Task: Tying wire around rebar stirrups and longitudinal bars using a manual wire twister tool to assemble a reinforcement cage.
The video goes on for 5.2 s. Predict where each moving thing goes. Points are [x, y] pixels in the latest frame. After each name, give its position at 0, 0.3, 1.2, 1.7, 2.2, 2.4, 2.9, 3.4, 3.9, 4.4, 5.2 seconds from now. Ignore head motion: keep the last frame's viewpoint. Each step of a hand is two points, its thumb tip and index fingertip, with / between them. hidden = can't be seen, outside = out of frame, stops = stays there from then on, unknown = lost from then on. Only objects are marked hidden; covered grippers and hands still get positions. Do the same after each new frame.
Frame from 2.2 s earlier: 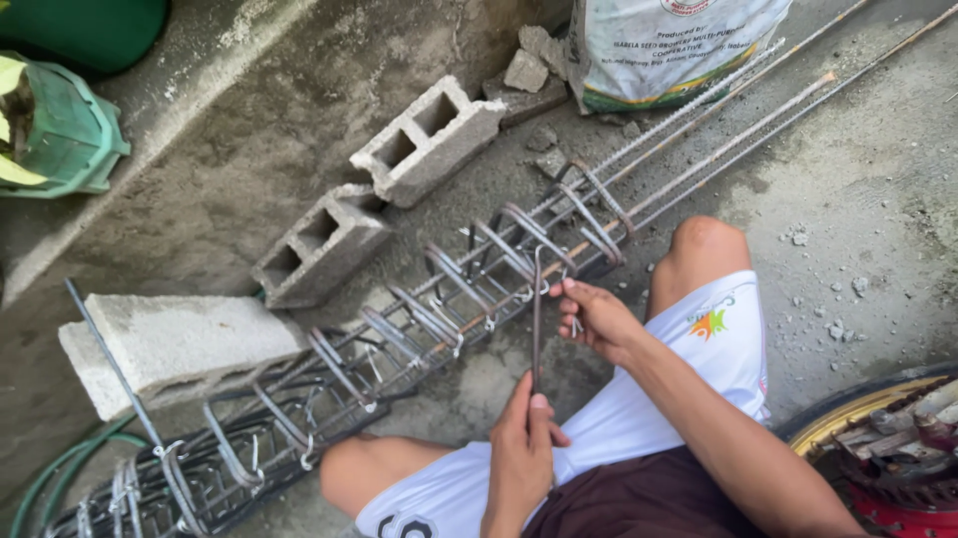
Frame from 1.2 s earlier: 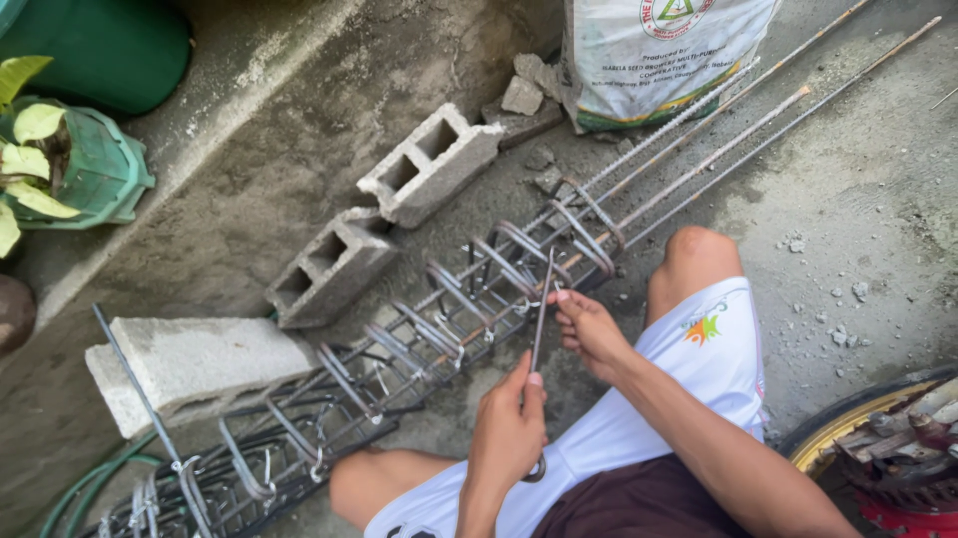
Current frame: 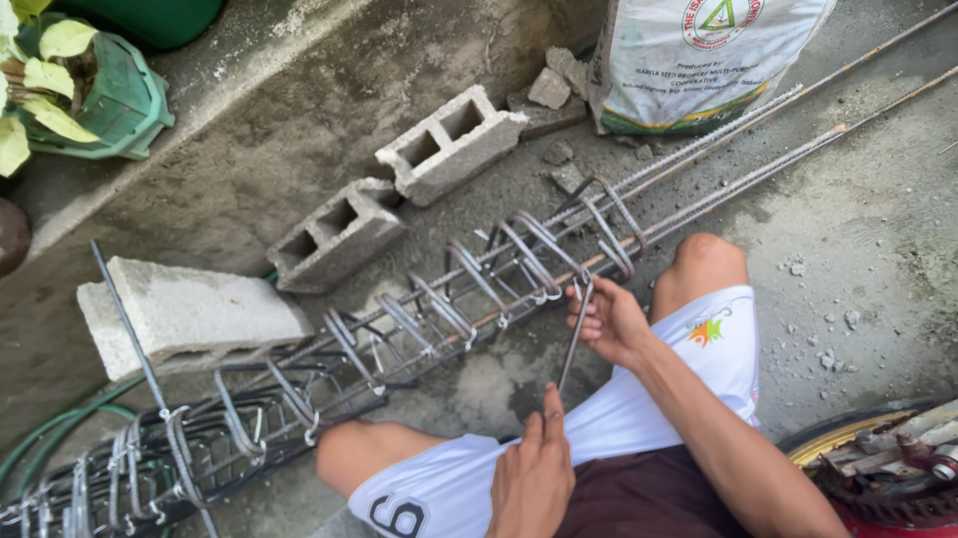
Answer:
metal hook wire twister: [564, 374] [559, 376] [572, 393] [584, 396] [581, 391] [581, 393] [552, 398] [582, 398] [593, 397] [590, 390] [608, 387]
left hand: [557, 438]/[548, 386] [542, 441]/[539, 383] [591, 489]/[554, 422] [633, 518]/[569, 430] [631, 512]/[572, 426] [625, 516]/[586, 420] [562, 512]/[533, 460] [588, 515]/[605, 481] [588, 515]/[595, 443] [639, 509]/[623, 506] [691, 501]/[672, 518]
right hand: [592, 278]/[573, 291] [590, 271]/[569, 295] [576, 278]/[593, 315] [586, 277]/[577, 310] [596, 283]/[569, 289] [598, 280]/[565, 288] [588, 287]/[561, 286] [586, 292]/[567, 291] [588, 286]/[587, 300] [588, 281]/[585, 297] [598, 286]/[573, 280]

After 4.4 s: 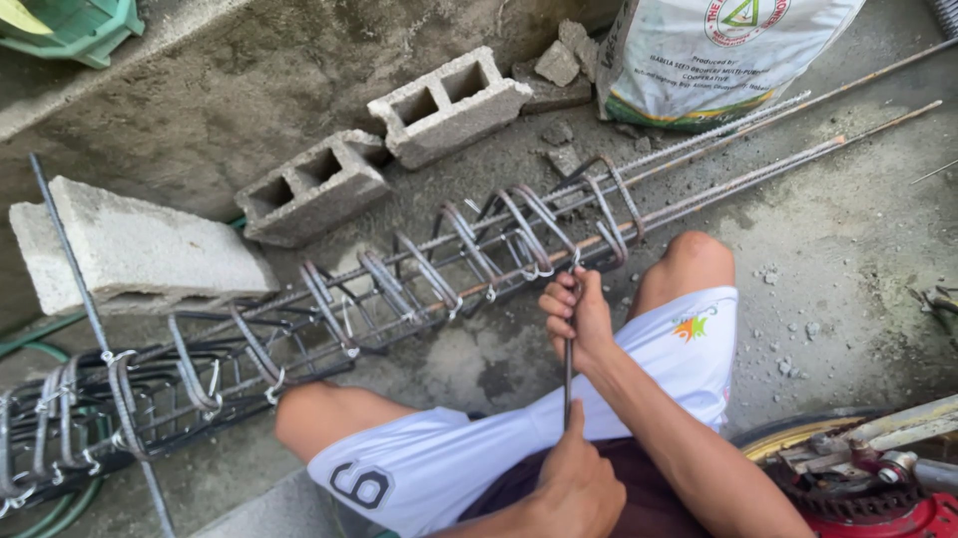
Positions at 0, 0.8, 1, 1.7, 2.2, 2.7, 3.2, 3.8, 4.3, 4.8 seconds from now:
metal hook wire twister: [569, 377] [596, 373] [602, 374] [606, 371] [602, 375] [593, 379] [586, 368] stops
left hand: [608, 496]/[591, 492] [670, 490]/[648, 506] [670, 485]/[656, 500] [656, 488]/[641, 505] [650, 490]/[631, 504] [568, 470]/[575, 469] [613, 489]/[599, 485] [624, 486]/[612, 478] [655, 495]/[644, 479] [671, 495]/[654, 480]
right hand: [579, 267]/[574, 284] [590, 273]/[565, 265] [592, 271]/[580, 273] [578, 265]/[562, 274] [583, 268]/[585, 277] [577, 267]/[581, 276] [590, 258]/[578, 271] [582, 276]/[576, 269] [572, 271]/[565, 280] [570, 274]/[591, 228]

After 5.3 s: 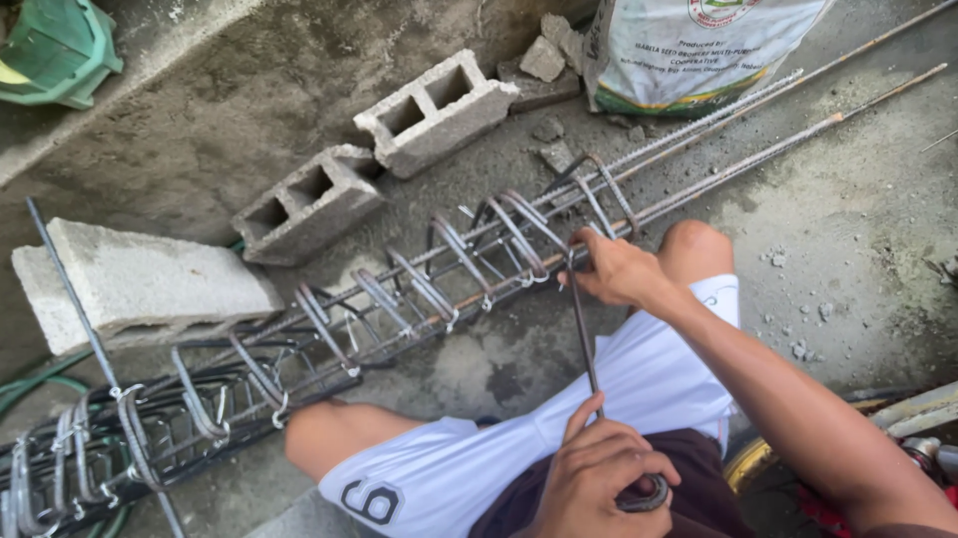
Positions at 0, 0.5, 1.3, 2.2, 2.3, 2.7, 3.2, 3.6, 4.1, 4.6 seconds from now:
metal hook wire twister: [590, 368] [577, 369] [556, 372] [544, 370] [541, 367] [535, 370] [515, 365] [521, 365] [534, 368] [468, 369]
left hand: [660, 492]/[663, 484] [644, 493]/[642, 482] [608, 492]/[600, 479] [577, 485]/[541, 419] [567, 489]/[541, 418] [573, 484]/[537, 466] [509, 471]/[503, 449] [535, 482]/[514, 433] [533, 436]/[546, 433] [488, 451]/[496, 435]
right hand: [566, 277]/[581, 246] [565, 279]/[583, 242] [568, 266]/[584, 241] [571, 260]/[584, 231] [571, 259]/[583, 231] [569, 261]/[582, 232] [565, 261]/[583, 236] [566, 261]/[583, 236] [569, 261]/[581, 234] [559, 262]/[581, 238]

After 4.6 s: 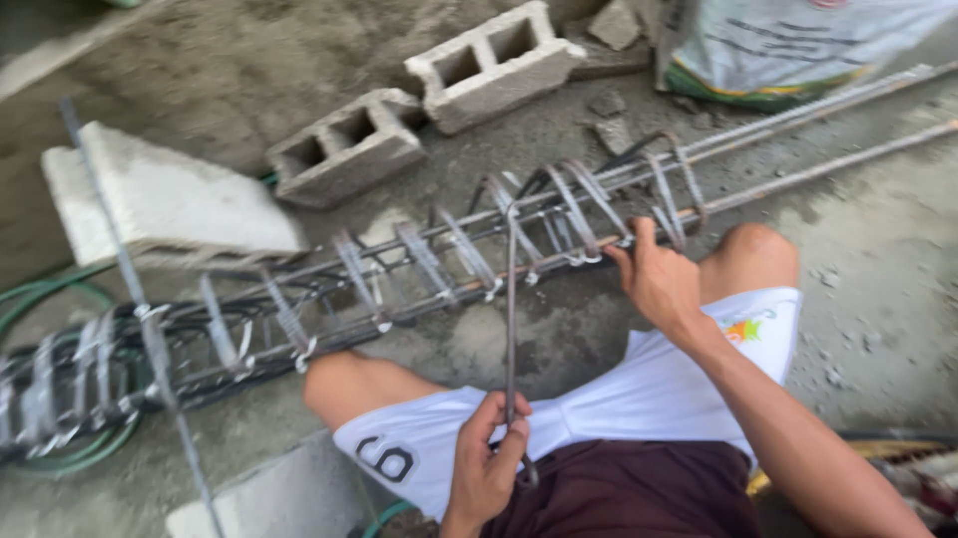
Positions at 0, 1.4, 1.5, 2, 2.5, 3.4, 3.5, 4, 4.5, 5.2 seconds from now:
metal hook wire twister: [510, 344] [145, 398] [146, 393] [147, 382] [116, 388] [236, 248] [270, 249] [407, 247] [468, 249] [476, 272]
short tie wire: hidden hidden hidden hidden hidden [332, 254] [361, 262] [469, 276] [504, 272] [517, 287]
left hand: [522, 429]/[531, 414] [173, 408]/[166, 409] [172, 405]/[166, 406] [169, 397]/[158, 408] [140, 411]/[119, 417] [288, 294]/[296, 282] [319, 297]/[331, 286] [436, 299]/[445, 295] [492, 294]/[502, 293] [512, 311]/[514, 316]
right hand: [612, 248]/[640, 226] [621, 247]/[650, 227] [621, 247]/[650, 227] [621, 250]/[651, 229] [624, 250]/[652, 231] [634, 246]/[662, 223] [627, 245]/[654, 219] [641, 259]/[649, 217] [515, 257]/[527, 290] [512, 274]/[548, 281]

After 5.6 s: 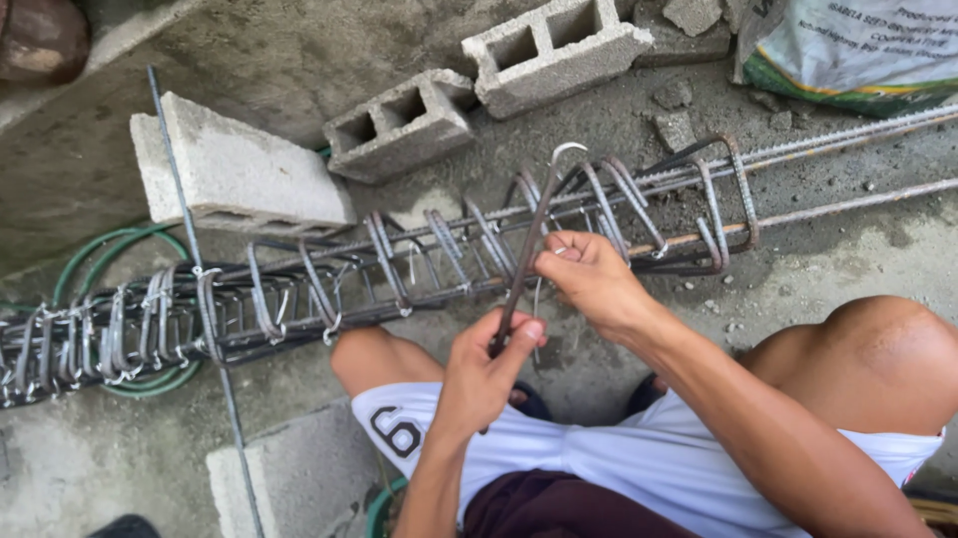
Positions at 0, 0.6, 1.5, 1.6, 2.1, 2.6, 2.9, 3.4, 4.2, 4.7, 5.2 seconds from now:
metal hook wire twister: [516, 287] [509, 292] [493, 297] [498, 293] [506, 286] [494, 296] [496, 298] [498, 287] [499, 294] [498, 291] [484, 297]
short tie wire: [537, 296] [542, 254] [529, 313] [532, 312] [530, 299] [531, 300] [537, 309] [527, 277] [522, 275] [526, 278] [515, 280]
left hand: [534, 328]/[537, 332] [531, 321]/[547, 325] [521, 348]/[527, 312] [536, 355]/[530, 311] [556, 356]/[530, 299] [528, 353]/[533, 327] [533, 349]/[546, 342] [529, 325]/[535, 323] [522, 326]/[536, 315] [525, 329]/[542, 327] [512, 331]/[530, 329]
right hand: [526, 261]/[565, 265] [549, 205]/[541, 230] [526, 289]/[502, 268] [521, 282]/[501, 269] [516, 268]/[505, 271] [522, 265]/[503, 269] [535, 249]/[520, 264] [527, 241]/[507, 227] [530, 235]/[505, 234] [526, 247]/[507, 238] [516, 266]/[488, 253]

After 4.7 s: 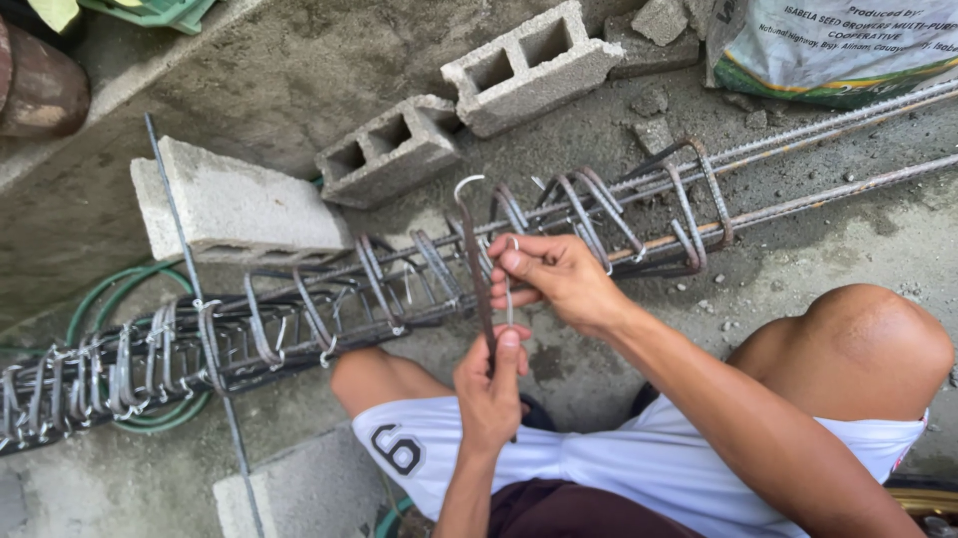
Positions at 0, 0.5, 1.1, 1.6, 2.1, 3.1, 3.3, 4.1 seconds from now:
metal hook wire twister: [484, 305] [471, 312] [461, 324] [474, 317] [469, 314] [453, 307] [470, 310] [469, 308]
short tie wire: [509, 291] [499, 294] [495, 277] [493, 278] [492, 276] [492, 262] stops
left hand: [511, 341]/[528, 338] [499, 343]/[518, 341] [471, 365]/[457, 330] [484, 361]/[471, 324] [478, 359]/[463, 323] [469, 357]/[453, 328] [481, 356]/[466, 325] [478, 359]/[466, 327]
right hand: [507, 261]/[488, 253] [498, 281]/[472, 269] [511, 285]/[516, 279] [510, 287]/[514, 280] [515, 286]/[513, 278] stops

